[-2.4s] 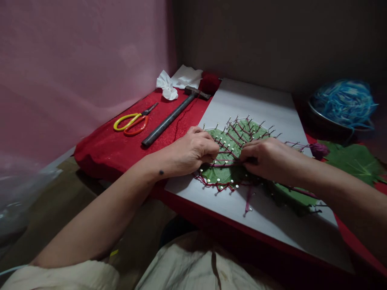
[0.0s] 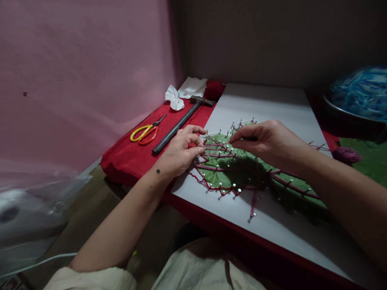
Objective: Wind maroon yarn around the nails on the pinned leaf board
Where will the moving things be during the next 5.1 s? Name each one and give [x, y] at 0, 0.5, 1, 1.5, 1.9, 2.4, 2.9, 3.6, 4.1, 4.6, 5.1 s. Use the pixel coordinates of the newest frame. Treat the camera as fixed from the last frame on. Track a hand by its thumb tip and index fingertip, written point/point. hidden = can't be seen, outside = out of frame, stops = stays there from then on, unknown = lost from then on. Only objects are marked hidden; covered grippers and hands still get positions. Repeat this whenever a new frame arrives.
maroon yarn: [225, 145] [213, 146] [223, 159] [222, 156] [214, 150] [212, 152] [227, 158] [230, 156] [232, 155] stops
left hand: [203, 149]/[202, 154] [198, 150]/[196, 154] [198, 150]/[200, 154] [198, 152]/[207, 150] [205, 157]/[204, 159] [198, 148]/[198, 153] [201, 153]/[201, 154] [216, 151]/[215, 154] [213, 152]/[217, 159] [216, 155]/[222, 158] [220, 153]/[220, 154]
right hand: [233, 144]/[230, 148] [221, 145]/[217, 148] [239, 162]/[235, 170] [240, 157]/[230, 162] [226, 145]/[218, 150] [227, 151]/[218, 156] [244, 162]/[236, 167] [242, 155]/[234, 159] [242, 155]/[237, 159] [242, 156]/[237, 159] [241, 152]/[234, 154]

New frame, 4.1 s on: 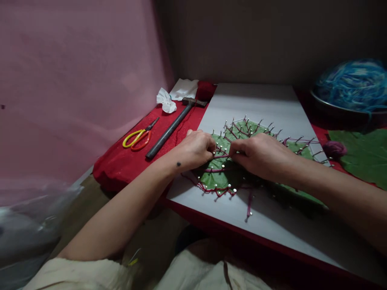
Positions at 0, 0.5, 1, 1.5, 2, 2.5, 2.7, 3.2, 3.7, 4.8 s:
maroon yarn: [226, 155] [226, 156] [225, 153] [226, 154] [220, 146] [215, 158] [217, 156] [216, 159] [228, 156] [225, 156]
left hand: [207, 154]/[212, 160] [211, 157]/[216, 159] [214, 154]/[214, 156] [212, 157]/[211, 157] [210, 155]/[212, 157] [210, 152]/[210, 150] [211, 154]/[212, 155] [211, 156]/[213, 158] [211, 155]/[217, 159] [218, 153]/[216, 158]
right hand: [236, 155]/[231, 159] [236, 156]/[232, 159] [234, 152]/[228, 155] [237, 151]/[230, 155] [227, 144]/[223, 147] [226, 162]/[219, 166] [230, 159]/[219, 159] [231, 163]/[222, 166] [237, 159]/[231, 161] [231, 154]/[230, 159]

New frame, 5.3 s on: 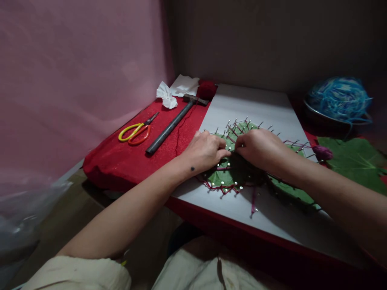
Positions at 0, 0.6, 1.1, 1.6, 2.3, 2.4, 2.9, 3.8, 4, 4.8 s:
maroon yarn: [234, 149] [232, 150] [234, 155] [235, 156] [227, 145] [226, 144] [231, 151] [233, 152] [234, 151] [223, 144]
left hand: [228, 151]/[222, 157] [225, 149]/[220, 152] [228, 151]/[220, 155] [227, 155]/[231, 159] [216, 156]/[222, 164] [216, 157]/[222, 164] [217, 158]/[224, 163] [219, 156]/[230, 156] [219, 156]/[231, 155] [215, 159]/[226, 158]
right hand: [240, 149]/[237, 154] [237, 147]/[236, 154] [240, 155]/[238, 159] [248, 160]/[239, 166] [230, 142]/[230, 147] [229, 142]/[229, 148] [236, 150]/[235, 156] [241, 153]/[235, 160] [242, 153]/[234, 160] [231, 140]/[226, 147]

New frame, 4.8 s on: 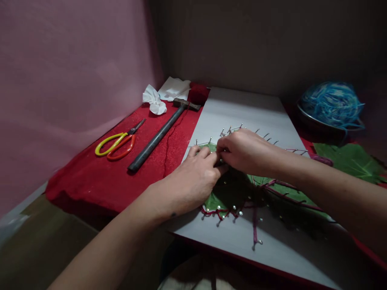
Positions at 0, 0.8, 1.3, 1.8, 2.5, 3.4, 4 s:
maroon yarn: [219, 157] [224, 160] [224, 161] [225, 161] [225, 161] [228, 158] [229, 160]
left hand: [210, 175]/[223, 173] [211, 168]/[222, 169] [213, 168]/[221, 166] [215, 167]/[221, 165] [208, 153]/[210, 153] [218, 161]/[218, 165] [211, 155]/[216, 156]
right hand: [228, 153]/[222, 159] [231, 157]/[226, 165] [237, 160]/[226, 168] [235, 162]/[229, 168] [238, 160]/[224, 164] [238, 157]/[232, 162] [238, 159]/[233, 164]

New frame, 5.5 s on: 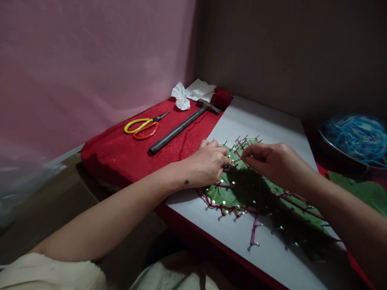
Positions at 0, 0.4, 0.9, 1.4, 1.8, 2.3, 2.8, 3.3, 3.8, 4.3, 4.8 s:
maroon yarn: [239, 159] [228, 152] [231, 153] [229, 152] [234, 151] [240, 158] [230, 164] [234, 163] [231, 161] [244, 157] [309, 153]
left hand: [220, 166]/[228, 171] [220, 166]/[223, 174] [219, 164]/[227, 167] [221, 165]/[222, 171] [221, 165]/[224, 170] [221, 164]/[230, 165] [220, 164]/[228, 165] [231, 166]/[234, 167] [232, 165]/[233, 170] [229, 161]/[228, 167] [229, 159]/[224, 164]
right hand: [246, 159]/[242, 164] [233, 153]/[229, 157] [237, 154]/[231, 157] [232, 151]/[228, 153] [237, 151]/[233, 153] [247, 159]/[241, 163] [240, 170]/[235, 173] [240, 164]/[235, 168] [237, 163]/[233, 166] [250, 157]/[249, 163] [317, 153]/[317, 156]

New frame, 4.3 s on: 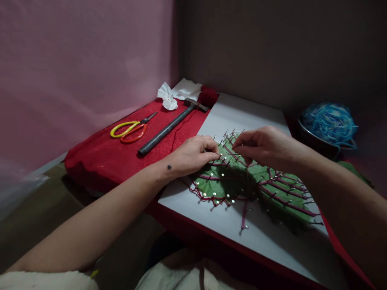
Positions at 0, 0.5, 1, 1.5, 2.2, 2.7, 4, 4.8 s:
maroon yarn: [230, 150] [288, 141] [253, 157] [219, 155] [214, 161] [217, 155] [201, 150] [203, 149]
left hand: [217, 156]/[216, 161] [217, 154]/[213, 159] [211, 153]/[207, 159] [201, 156]/[198, 161] [201, 157]/[200, 162] [202, 158]/[199, 164] [199, 147]/[198, 152] [196, 149]/[193, 154]
right hand: [235, 149]/[236, 156] [296, 140]/[296, 143] [260, 154]/[257, 162] [228, 154]/[221, 158] [222, 155]/[223, 159] [226, 156]/[224, 160] [203, 154]/[201, 155] [213, 150]/[206, 153]

